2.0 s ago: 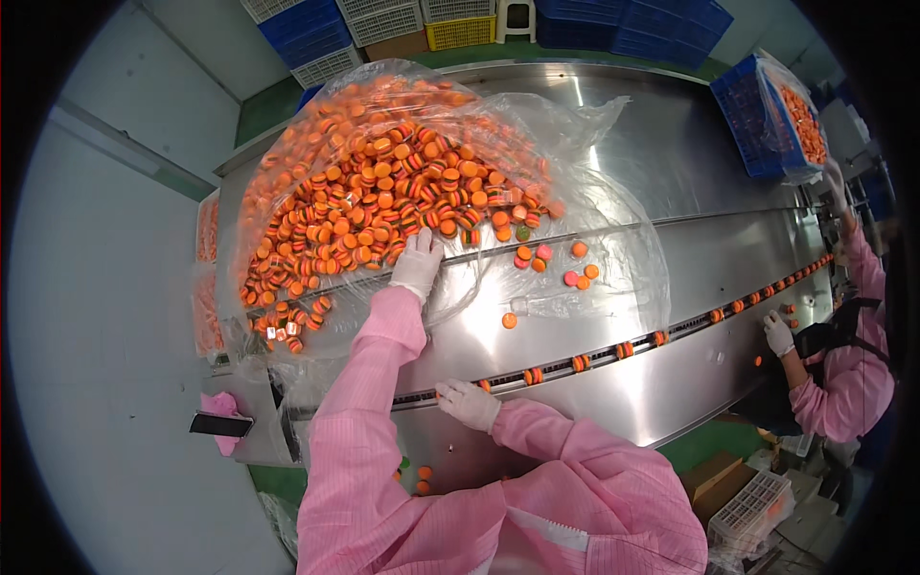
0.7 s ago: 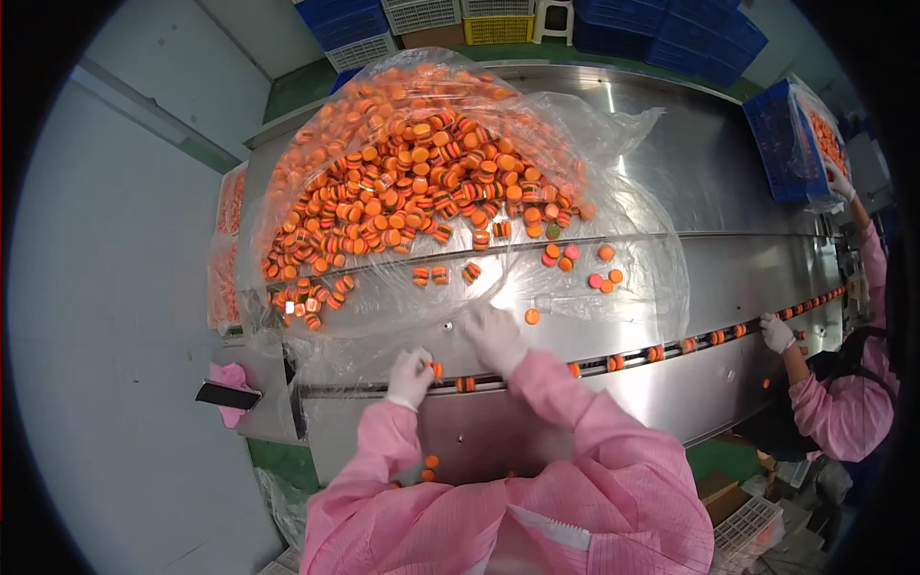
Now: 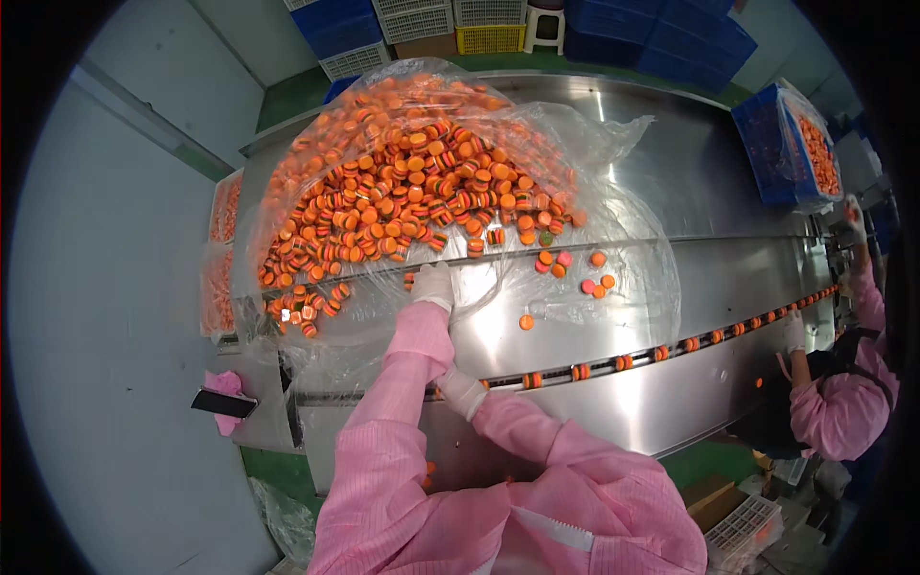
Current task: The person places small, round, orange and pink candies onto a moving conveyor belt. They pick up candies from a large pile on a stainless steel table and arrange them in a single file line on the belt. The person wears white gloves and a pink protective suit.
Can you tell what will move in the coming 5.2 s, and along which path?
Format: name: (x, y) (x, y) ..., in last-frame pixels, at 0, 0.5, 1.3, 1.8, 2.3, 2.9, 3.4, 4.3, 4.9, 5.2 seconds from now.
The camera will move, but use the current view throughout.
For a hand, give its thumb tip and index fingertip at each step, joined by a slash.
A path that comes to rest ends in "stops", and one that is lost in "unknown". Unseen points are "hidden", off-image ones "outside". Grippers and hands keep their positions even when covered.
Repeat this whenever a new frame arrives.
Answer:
orange striped burger candy: (440, 391) (476, 388) (476, 388) (476, 388) (476, 388) (476, 388) (476, 388) hidden hidden hidden
orange striped burger candy: (430, 337) (425, 394) (500, 386) (548, 379) (548, 379) (548, 379) (548, 379) hidden hidden hidden
orange striped burger candy: (410, 280) (410, 280) (416, 372) (443, 391) (443, 391) (443, 391) (443, 391) hidden hidden hidden
orange striped burger candy: (496, 237) (496, 237) (496, 237) (500, 224) (554, 374) (600, 366) (635, 359) hidden hidden hidden
orange striped burger candy: hidden hidden hidden hidden (448, 261) (464, 390) hidden hidden hidden hidden
orange striped burger candy: hidden hidden hidden hidden hidden hidden (484, 245) (584, 381) stops
orange striped burger candy: hidden hidden hidden hidden hidden hidden hidden (495, 312) (539, 390) (539, 390)
left hand: (445, 280)/(437, 272) (425, 405)/(424, 399) (415, 378)/(420, 367) (432, 308)/(426, 297) (440, 259)/(446, 256) (463, 335)/(461, 327) (466, 249)/(467, 244) (407, 265)/(396, 249) (397, 251)/(386, 244) (386, 250)/(378, 247)
right hand: (439, 393)/(437, 382) (470, 257)/(469, 247) (485, 364)/(478, 362) (491, 242)/(489, 230) (554, 388)/(551, 381) (514, 234)/(516, 221) (555, 393)/(550, 376) (476, 321)/(480, 314) (631, 349)/(653, 337) (655, 348)/(680, 337)

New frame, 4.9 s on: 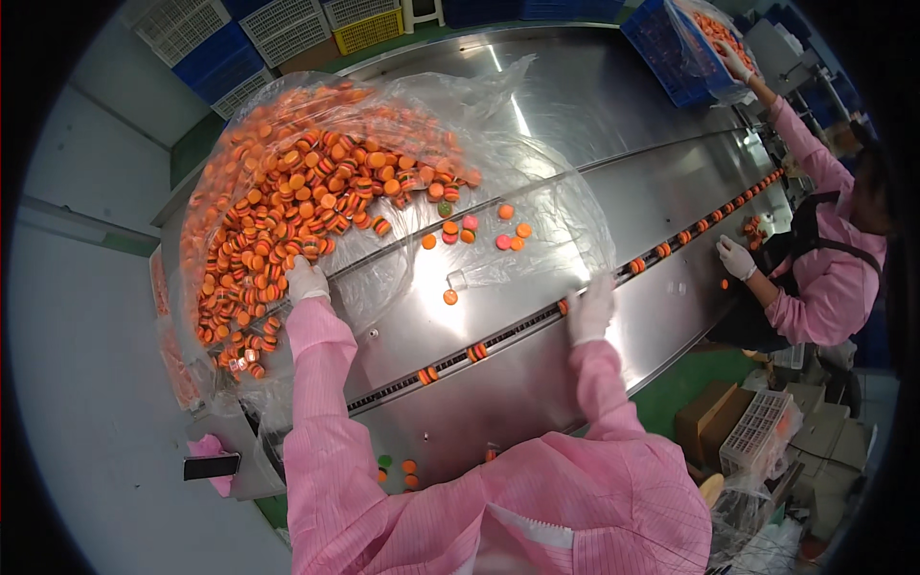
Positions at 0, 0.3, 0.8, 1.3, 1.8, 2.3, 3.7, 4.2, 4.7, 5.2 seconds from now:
pile of orange burger candies: (305, 194) (305, 194) (305, 194) (305, 194) (301, 208) (300, 208) (306, 220) (324, 248) (319, 256) (319, 262)
large clear plastic bag: (345, 109) (345, 109) (345, 109) (345, 109) (345, 109) (326, 136) (333, 127) (343, 131) (333, 116) (333, 116)
orange striped burger candy: hidden (298, 279) (335, 311) (390, 393) (419, 357) (419, 357) hidden hidden hidden hidden
left hand: (315, 268)/(303, 265) (306, 270)/(298, 270) (344, 307)/(337, 303) (396, 400)/(392, 384) (241, 275)/(222, 263) (219, 211)/(203, 197) (233, 196)/(246, 178) (262, 228)/(271, 206) (267, 240)/(283, 221) (272, 253)/(285, 230)
right hand: (572, 291)/(592, 272) (598, 282)/(620, 264) (390, 236)/(387, 229) (467, 372)/(454, 362) (338, 191)/(333, 166) (301, 138)/(307, 114) (305, 154)/(302, 149) (312, 191)/(308, 186) (312, 201)/(306, 200) (319, 217)/(313, 212)

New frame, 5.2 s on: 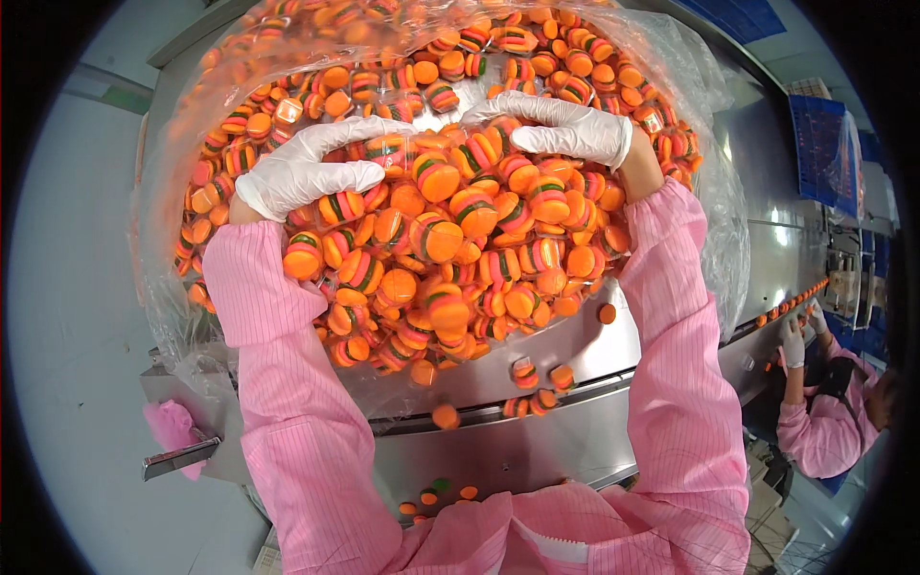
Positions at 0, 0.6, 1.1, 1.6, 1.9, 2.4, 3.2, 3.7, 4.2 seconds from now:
pile of orange burger candies: (443, 208) (451, 220) (440, 161) stops
orange striped burger candy: hidden (541, 397) (541, 397) (580, 369) hidden hidden hidden hidden hidden
orange striped burger candy: hidden (615, 409) (667, 395) (708, 385) (731, 433) (811, 462) stops
orange striped burger candy: hidden (580, 384) (580, 384) (580, 384) (580, 384) (580, 384) (645, 440) (738, 519) (738, 519)
orange striped burger candy: hidden (533, 384) (533, 384) (533, 384) (533, 384) (533, 384) (533, 384) (533, 384) (475, 416)
left hand: (382, 178)/(406, 134) (376, 191)/(398, 132) (553, 424)/(565, 413) (595, 404)/(607, 394) (568, 430)/(587, 419) (583, 386)/(590, 374) (554, 411)/(554, 394) (528, 404)/(526, 388) (457, 402)/(462, 388)
right hand: (511, 147)/(472, 123) (546, 151)/(498, 103) (655, 372)/(660, 347) (661, 341)/(671, 332) (663, 356)/(661, 355) (685, 332)/(692, 322) (572, 377)/(570, 360) (522, 350)/(523, 338) (482, 365)/(477, 344)

